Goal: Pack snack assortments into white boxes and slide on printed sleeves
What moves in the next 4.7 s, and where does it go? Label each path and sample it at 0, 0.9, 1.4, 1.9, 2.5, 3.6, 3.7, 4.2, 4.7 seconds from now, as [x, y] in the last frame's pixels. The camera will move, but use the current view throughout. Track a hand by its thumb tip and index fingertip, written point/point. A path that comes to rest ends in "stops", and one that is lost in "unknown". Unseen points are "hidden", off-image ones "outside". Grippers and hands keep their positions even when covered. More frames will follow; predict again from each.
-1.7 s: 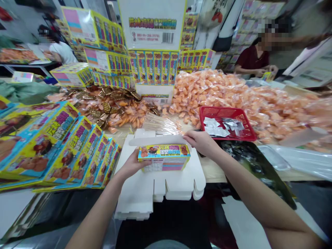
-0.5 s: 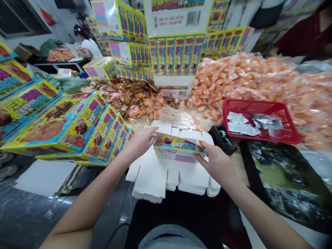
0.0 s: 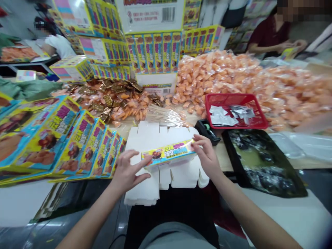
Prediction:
printed yellow snack box: [169, 154] [181, 150] [182, 151] [176, 150] [179, 154] [173, 152] [174, 151] [168, 153] [171, 152]
left hand: [150, 172]/[150, 159] [173, 157]/[187, 145] [175, 159]/[183, 152] [175, 162]/[186, 156] [185, 156]/[182, 148] [160, 162]/[162, 154] [158, 162]/[162, 158] [155, 170]/[162, 159] [164, 161]/[161, 152]
right hand: [195, 146]/[192, 144] [222, 135]/[220, 140] [217, 150]/[213, 150] [188, 153]/[193, 140] [206, 151]/[217, 142] [216, 149]/[212, 150] [206, 155]/[203, 150] [162, 159]/[174, 143] [172, 170]/[181, 151]

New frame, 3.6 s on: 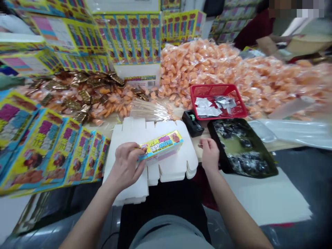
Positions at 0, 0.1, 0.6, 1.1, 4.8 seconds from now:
left hand: [144, 159]/[144, 151] [141, 160]/[145, 155] [138, 169]/[145, 157] [147, 158]/[144, 149] [137, 132]/[141, 135]
right hand: [201, 140]/[197, 141] [190, 147]/[188, 142] [144, 157]/[158, 139] [157, 166]/[166, 146] unknown

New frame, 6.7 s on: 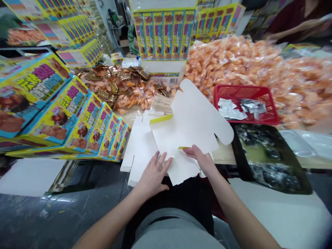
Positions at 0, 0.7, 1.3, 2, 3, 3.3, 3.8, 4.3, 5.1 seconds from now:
printed snack box with white inside: [184, 135] [179, 136] [179, 143] hidden [165, 133] [165, 137] [159, 135] [161, 134] [176, 127]
wrapped wooden skewers: hidden hidden hidden hidden [161, 142] [168, 145] [165, 144] [165, 142] [179, 146]
small foil tray: hidden hidden hidden hidden hidden hidden [294, 138] [294, 138] [165, 139]
left hand: [167, 184]/[171, 157] [170, 159]/[171, 153] [168, 167]/[166, 166] unknown
right hand: [193, 142]/[185, 150] [186, 162]/[188, 165] [175, 164]/[174, 165] [191, 104]/[188, 106] [176, 158]/[173, 160] [218, 126]/[214, 127] [288, 143]/[292, 145] [292, 140]/[293, 145] [249, 137]/[259, 139]

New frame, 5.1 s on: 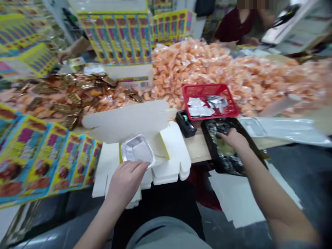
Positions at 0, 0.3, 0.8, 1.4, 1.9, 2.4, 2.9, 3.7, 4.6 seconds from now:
wrapped black round candy: hidden hidden [223, 134] [157, 157] stops
red and silver sachet: hidden hidden hidden hidden hidden [218, 106] [187, 140] [179, 151] [154, 149]
small white sachet: hidden hidden hidden hidden hidden hidden [202, 110] [178, 142] [156, 144]
left hand: [145, 169]/[148, 165] [147, 173]/[143, 167] [124, 157]/[117, 147] [123, 157]/[121, 145] [118, 160]/[111, 150] [164, 157]/[174, 154] [197, 133]/[192, 133] [180, 142]/[177, 144] [113, 151]/[116, 148]
right hand: [217, 132]/[225, 133] [223, 132]/[224, 132] [228, 129]/[229, 129] [152, 164]/[156, 155] [207, 118]/[206, 120] [217, 106]/[217, 108] [203, 112]/[202, 115] [180, 144]/[176, 138] [175, 129]/[171, 127]

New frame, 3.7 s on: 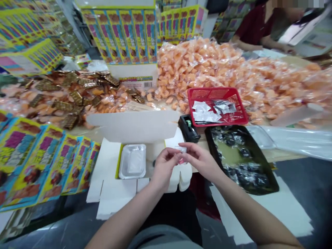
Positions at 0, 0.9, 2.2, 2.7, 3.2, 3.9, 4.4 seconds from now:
red and silver sachet: [181, 160] [154, 154] stops
small white sachet: [181, 150] [157, 150] stops
wrapped orange candies: hidden hidden [156, 91] [137, 99] [138, 107] [159, 103] [192, 103]
left hand: [183, 152]/[179, 154] [111, 155]/[115, 150] [133, 104]/[133, 105] [136, 100]/[132, 101] [132, 94]/[134, 95] [98, 94]/[93, 93] unknown
right hand: [182, 155]/[179, 146] [178, 137]/[174, 134] [157, 87]/[157, 84] [137, 92]/[139, 95] [134, 101]/[134, 99] [158, 97]/[157, 93] [193, 97]/[192, 95]

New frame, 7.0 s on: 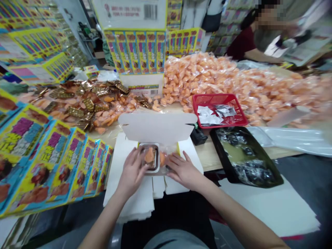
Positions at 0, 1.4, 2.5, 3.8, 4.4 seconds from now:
printed snack box with white inside: [160, 144] [159, 145] [157, 159] [156, 154] [155, 157]
left hand: [146, 166]/[145, 153] [130, 136]/[126, 134] [135, 157]/[139, 149] [145, 161]/[136, 149] [123, 153]/[126, 143]
right hand: [167, 174]/[162, 162] [188, 134]/[184, 128] [179, 161]/[175, 149] [180, 140]/[176, 139] [177, 159]/[174, 147]

